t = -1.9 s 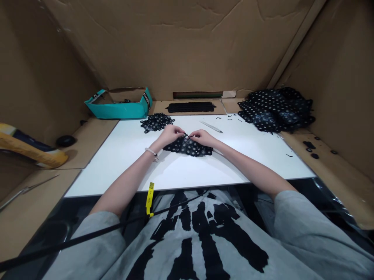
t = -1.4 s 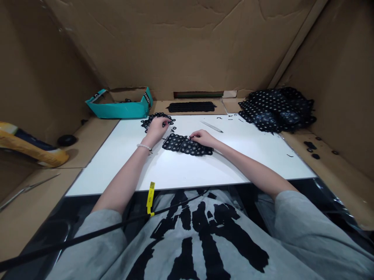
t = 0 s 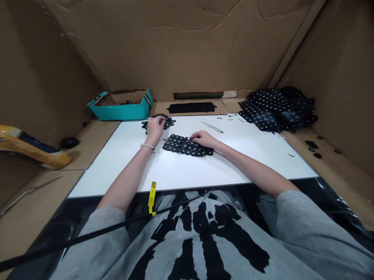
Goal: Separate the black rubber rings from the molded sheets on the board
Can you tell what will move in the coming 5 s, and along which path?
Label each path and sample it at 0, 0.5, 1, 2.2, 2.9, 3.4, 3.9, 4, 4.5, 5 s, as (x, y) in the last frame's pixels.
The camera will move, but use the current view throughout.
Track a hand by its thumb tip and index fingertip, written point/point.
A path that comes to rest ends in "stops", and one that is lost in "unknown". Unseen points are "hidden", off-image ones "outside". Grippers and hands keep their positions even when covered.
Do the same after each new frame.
left hand: (164, 121)/(166, 121) (173, 124)/(173, 123) (186, 136)/(184, 138) (163, 120)/(164, 116) (184, 131)/(182, 133) (183, 134)/(184, 131) (188, 140)/(187, 131) (187, 138)/(186, 134) (157, 120)/(157, 115) (188, 136)/(188, 136)

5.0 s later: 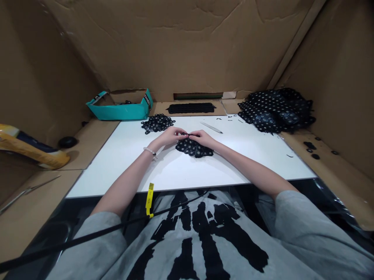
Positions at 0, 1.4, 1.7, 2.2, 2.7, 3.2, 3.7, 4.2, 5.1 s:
left hand: (187, 137)/(187, 136) (184, 135)/(178, 134) (182, 133)/(179, 137) (177, 136)/(178, 137) (182, 134)/(180, 133) (158, 120)/(156, 115) (186, 134)/(185, 135) (180, 129)/(179, 127) (171, 131)/(171, 132)
right hand: (189, 137)/(187, 140) (188, 138)/(191, 140) (188, 138)/(191, 140) (187, 139)/(188, 141) (187, 139)/(190, 140) (189, 139)/(192, 139) (188, 138)/(190, 139) (189, 137)/(194, 140) (189, 135)/(193, 136)

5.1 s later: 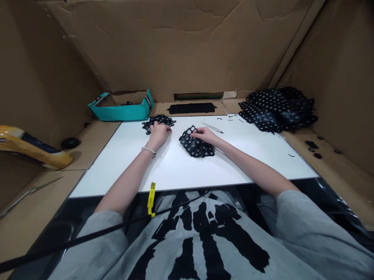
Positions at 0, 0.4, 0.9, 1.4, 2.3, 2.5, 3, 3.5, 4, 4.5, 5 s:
left hand: (171, 131)/(171, 132) (170, 124)/(171, 118) (175, 127)/(176, 125) (191, 136)/(191, 136) (185, 131)/(185, 132) (169, 121)/(170, 121) (190, 133)/(188, 134) (173, 122)/(175, 121) (160, 121)/(160, 115) (186, 131)/(185, 133) (175, 124)/(176, 118)

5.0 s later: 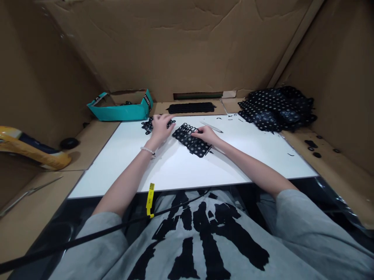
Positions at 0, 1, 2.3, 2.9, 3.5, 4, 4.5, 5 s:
black molded rubber ring sheet: (191, 140) (189, 138) (186, 138) (186, 138) (187, 138) (185, 135) stops
left hand: (175, 124)/(176, 118) (162, 138)/(161, 136) (158, 119)/(158, 118) (157, 120)/(158, 119) (186, 132)/(187, 133) (157, 121)/(155, 120) (184, 130)/(185, 132) (173, 126)/(174, 121)

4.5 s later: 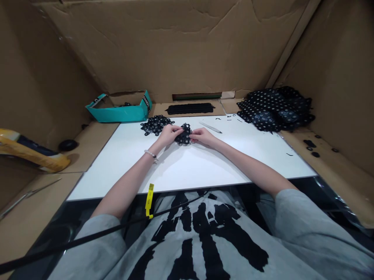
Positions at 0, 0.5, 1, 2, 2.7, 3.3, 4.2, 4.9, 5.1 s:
left hand: (183, 130)/(184, 132) (172, 126)/(174, 122) (190, 137)/(190, 137) (156, 123)/(156, 121) (162, 142)/(159, 141) (181, 133)/(180, 131) (186, 133)/(186, 135) (186, 134)/(186, 131) (191, 139)/(190, 136)
right hand: (187, 137)/(191, 139) (189, 137)/(192, 139) (186, 139)/(193, 144) (188, 137)/(191, 141) (187, 138)/(191, 141) (187, 135)/(189, 136) (187, 134)/(189, 135) (190, 137)/(194, 131) (192, 138)/(193, 131)

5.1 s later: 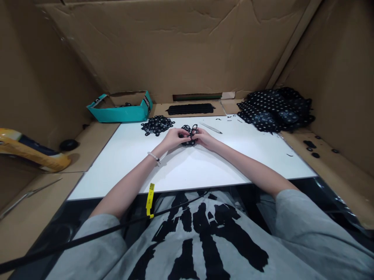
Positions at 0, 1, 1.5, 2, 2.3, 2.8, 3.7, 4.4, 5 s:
left hand: (191, 139)/(190, 136) (188, 138)/(186, 135) (181, 130)/(182, 130) (151, 118)/(151, 119) (179, 129)/(179, 127) (189, 138)/(187, 138) (187, 135)/(184, 133) (168, 125)/(169, 123) (186, 138)/(185, 138)

